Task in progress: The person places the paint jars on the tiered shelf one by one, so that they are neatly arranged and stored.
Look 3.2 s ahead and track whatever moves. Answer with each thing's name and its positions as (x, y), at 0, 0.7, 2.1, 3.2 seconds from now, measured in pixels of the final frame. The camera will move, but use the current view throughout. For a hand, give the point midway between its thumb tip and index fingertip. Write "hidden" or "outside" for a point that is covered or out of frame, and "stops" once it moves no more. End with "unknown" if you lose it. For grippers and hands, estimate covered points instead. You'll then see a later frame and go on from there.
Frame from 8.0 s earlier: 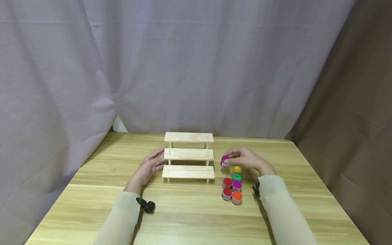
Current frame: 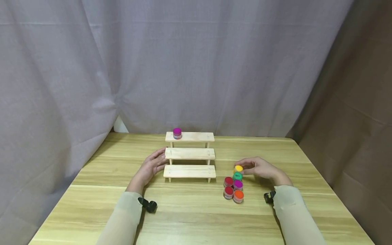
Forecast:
yellow-lidded paint jar: (238, 169) (238, 169) (235, 162) (224, 146)
right hand: (244, 168) (244, 166) (241, 159) (230, 144)

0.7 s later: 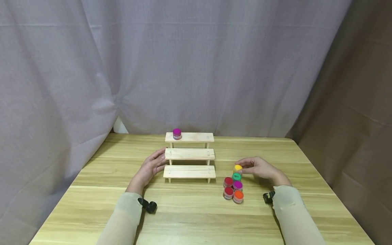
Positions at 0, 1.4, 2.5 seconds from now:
yellow-lidded paint jar: (238, 169) (235, 162) (224, 146)
right hand: (244, 167) (241, 159) (230, 144)

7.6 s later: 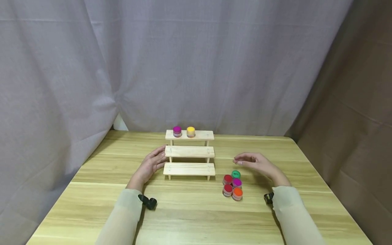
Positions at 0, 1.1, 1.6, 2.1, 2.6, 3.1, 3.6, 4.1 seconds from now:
green-lidded paint jar: (236, 175) (237, 170) (238, 170) (238, 170) (239, 169) (236, 162) (231, 151) (225, 146)
right hand: (243, 161) (243, 168) (243, 168) (244, 168) (244, 166) (242, 160) (237, 149) (231, 144)

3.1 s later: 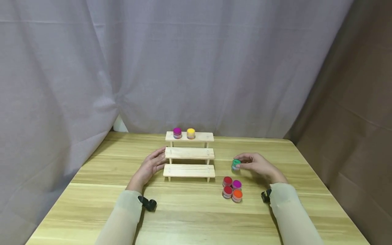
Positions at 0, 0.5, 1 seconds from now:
green-lidded paint jar: (236, 164) (231, 153) (225, 148)
right hand: (242, 162) (237, 151) (231, 145)

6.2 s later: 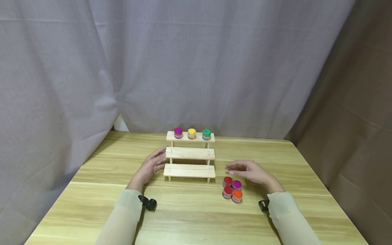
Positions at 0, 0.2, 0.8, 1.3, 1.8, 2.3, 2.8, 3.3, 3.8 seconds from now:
red-lidded paint jar: (227, 182) (227, 182) (227, 182) (227, 181) (227, 182) (227, 182) (227, 180) (229, 176) (225, 166)
right hand: (235, 169) (235, 173) (235, 178) (233, 180) (233, 181) (233, 181) (233, 179) (235, 174) (232, 164)

